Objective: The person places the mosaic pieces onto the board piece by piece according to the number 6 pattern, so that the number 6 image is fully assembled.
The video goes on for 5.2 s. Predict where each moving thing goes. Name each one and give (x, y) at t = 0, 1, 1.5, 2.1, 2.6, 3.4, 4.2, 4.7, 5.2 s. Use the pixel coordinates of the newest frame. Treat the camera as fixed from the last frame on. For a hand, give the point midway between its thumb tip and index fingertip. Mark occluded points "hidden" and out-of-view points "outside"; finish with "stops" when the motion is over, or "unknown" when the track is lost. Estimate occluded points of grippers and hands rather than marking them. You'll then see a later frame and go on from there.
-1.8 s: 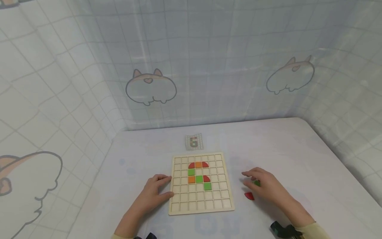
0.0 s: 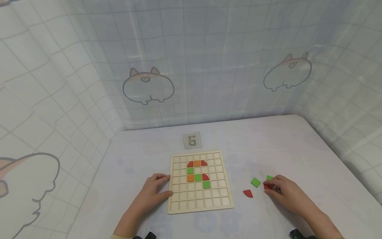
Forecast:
red quarter-circle mosaic piece: (268, 187) (257, 182) (244, 184) (226, 187) (215, 190) (212, 193) (210, 195) stops
right hand: (260, 192) (250, 184) (237, 187) (218, 190) (207, 193) (205, 197) (206, 198) (203, 200) (202, 201)

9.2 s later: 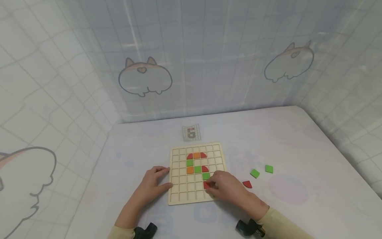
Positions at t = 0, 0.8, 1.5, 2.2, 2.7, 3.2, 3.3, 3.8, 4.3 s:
right hand: (201, 190) (201, 189) (198, 186) (201, 187) (201, 189) (201, 188) (201, 188) (210, 178) (234, 169)

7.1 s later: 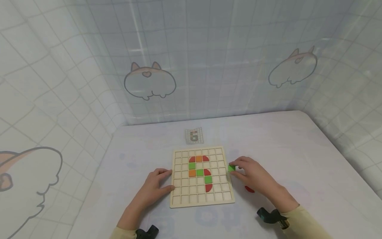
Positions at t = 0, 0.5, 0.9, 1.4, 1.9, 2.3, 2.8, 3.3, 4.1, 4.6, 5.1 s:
green square mosaic piece: (232, 168) (217, 173) (207, 181) (202, 186) stops
red quarter-circle mosaic piece: (249, 189) (249, 189) (249, 189) (249, 189) (249, 189) (249, 189) (249, 189) (249, 188) (248, 187) (246, 184) (242, 183)
right hand: (226, 172) (210, 177) (200, 184) (195, 191) (195, 195) (194, 195) (196, 190) (214, 183) (243, 190) (240, 188) (238, 187)

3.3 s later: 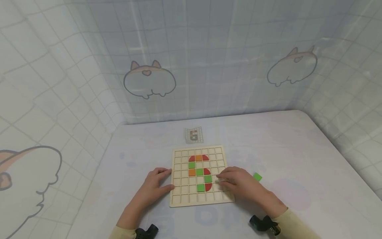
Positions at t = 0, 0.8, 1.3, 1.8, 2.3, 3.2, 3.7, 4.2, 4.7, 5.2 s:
red quarter-circle mosaic piece: (249, 187) (248, 186) (245, 183) (242, 182) (239, 181) (208, 181) (196, 186) (193, 188) stops
right hand: (214, 183) (243, 189) (240, 187) (238, 186) (233, 185) (202, 185) (190, 190) (187, 192) stops

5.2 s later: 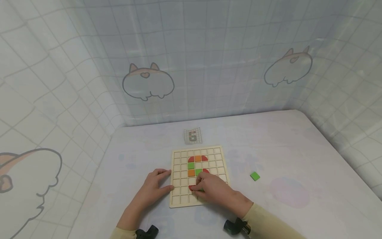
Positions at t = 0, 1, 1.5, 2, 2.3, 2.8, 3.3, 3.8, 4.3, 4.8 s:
green square mosaic piece: (255, 176) (255, 176) (255, 176) (255, 176) (254, 175) (254, 176) (248, 173) (228, 170) (211, 171) (198, 175)
right hand: (187, 194) (208, 181) (234, 173) (248, 179) (248, 178) (249, 181) (243, 177) (223, 174) (204, 176) (191, 180)

